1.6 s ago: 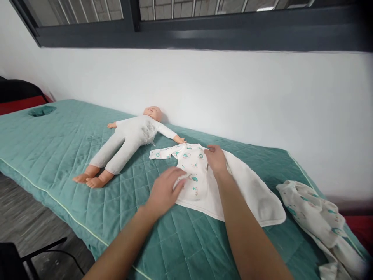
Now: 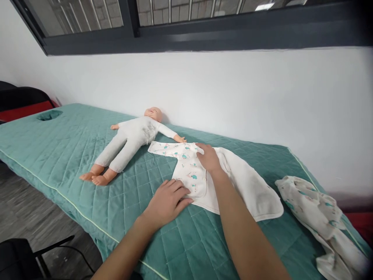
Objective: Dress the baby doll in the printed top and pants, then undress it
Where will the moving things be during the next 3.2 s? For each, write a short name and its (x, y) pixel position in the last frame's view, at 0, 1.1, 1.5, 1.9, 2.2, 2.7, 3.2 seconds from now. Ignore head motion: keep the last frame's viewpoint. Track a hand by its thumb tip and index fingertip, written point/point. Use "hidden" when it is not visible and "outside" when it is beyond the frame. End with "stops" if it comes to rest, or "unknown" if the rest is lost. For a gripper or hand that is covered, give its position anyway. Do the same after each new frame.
left hand: (191, 200)/(189, 195) (159, 172)/(158, 171) (175, 181)/(181, 173) (169, 184)/(177, 171) (169, 181)/(176, 168) (174, 181)/(177, 170) (206, 188)/(210, 179)
right hand: (200, 152)/(196, 145) (191, 146)/(188, 140) (191, 154)/(186, 149) (191, 153)/(192, 144) (191, 155)/(186, 151) (250, 158)/(248, 158) (248, 168)/(247, 170)

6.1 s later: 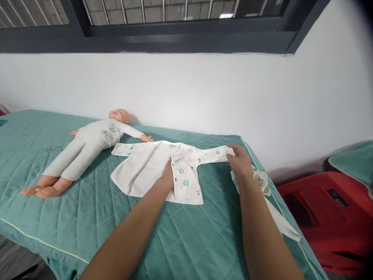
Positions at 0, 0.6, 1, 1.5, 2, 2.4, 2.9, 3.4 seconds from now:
right hand: (229, 155)/(227, 145) (212, 156)/(212, 151) (204, 149)/(203, 148) (191, 157)/(191, 156) (202, 152)/(204, 155) (211, 155)/(210, 153) (196, 156)/(196, 152) (169, 168)/(169, 158)

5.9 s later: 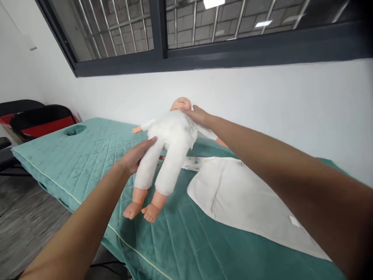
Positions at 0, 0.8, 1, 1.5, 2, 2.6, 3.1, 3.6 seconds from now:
baby doll with white cloth body: (170, 134) (263, 187) (262, 185) (254, 184) (278, 194) (281, 203) (280, 203) (282, 194)
white printed baby top: (242, 192) (242, 192) (242, 192) (226, 204) (239, 200) (241, 201) (241, 203) (238, 198)
left hand: (158, 138)/(164, 142) (268, 196)/(256, 187) (245, 183)/(242, 184) (220, 173)/(220, 170) (210, 165)/(210, 166) (206, 163)/(206, 166) (223, 168)/(224, 171) (214, 166)/(206, 165)
right hand: (180, 106)/(183, 105) (262, 149)/(263, 145) (262, 147)/(267, 142) (214, 163)/(214, 156) (223, 164)/(226, 161) (226, 170)/(230, 168) (227, 166)/(227, 162) (313, 181)/(312, 186)

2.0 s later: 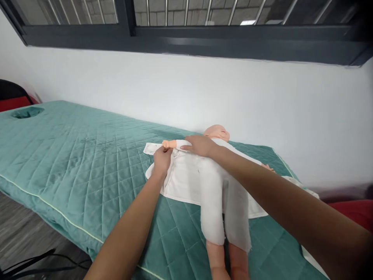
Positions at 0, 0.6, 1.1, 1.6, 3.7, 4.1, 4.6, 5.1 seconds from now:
baby doll with white cloth body: (220, 171) (223, 178) (221, 178) (226, 172) (206, 164) (201, 170) (204, 172) (194, 166)
white printed baby top: (189, 177) (192, 178) (190, 180) (192, 177) (203, 161) (205, 167) (211, 162) (203, 159)
left hand: (171, 148)/(172, 150) (167, 147)/(168, 149) (182, 151)/(183, 154) (176, 150)/(170, 149) (219, 186)/(226, 178) (195, 197)/(195, 194) (223, 157)/(223, 156) (247, 169)/(249, 168)
right hand: (181, 147)/(187, 146) (185, 153)/(191, 152) (186, 149)/(188, 146) (249, 160)/(249, 165) (221, 162)/(219, 155) (219, 162)/(218, 156) (221, 162)/(219, 155) (217, 163)/(215, 151)

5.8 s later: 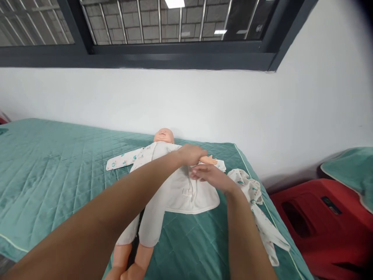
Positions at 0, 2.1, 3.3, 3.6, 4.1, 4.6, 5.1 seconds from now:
baby doll with white cloth body: (157, 170) (154, 169) (148, 175) stops
white printed baby top: (184, 191) (169, 163) (149, 164) (143, 168) (148, 168) (147, 171) (145, 172)
left hand: (200, 161)/(201, 160) (176, 148)/(174, 148) (142, 150)/(146, 147) (123, 196)/(129, 185) (127, 197)/(129, 194) (121, 197)/(122, 197) (120, 195)/(120, 197)
right hand: (193, 171)/(190, 173) (174, 158)/(172, 145) (158, 168)/(156, 169) (171, 173)/(171, 163) (176, 191)/(180, 186) (183, 200)/(181, 190) (175, 200)/(169, 187)

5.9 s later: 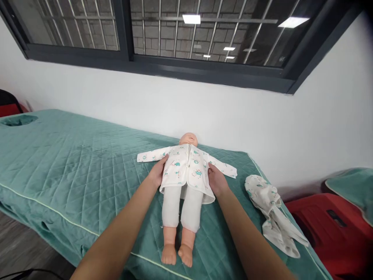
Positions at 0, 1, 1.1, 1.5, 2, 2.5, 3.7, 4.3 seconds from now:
baby doll with white cloth body: (186, 171) (191, 164) stops
white printed baby top: (188, 167) (193, 160) (193, 160) (193, 161) (193, 160) (192, 158) stops
right hand: (207, 162)/(202, 163) (215, 155)/(208, 153) (214, 155)/(207, 153) (221, 158)/(220, 156) (240, 161)/(247, 158) (196, 157)/(197, 146) (195, 162)/(199, 149) (201, 176)/(200, 176)

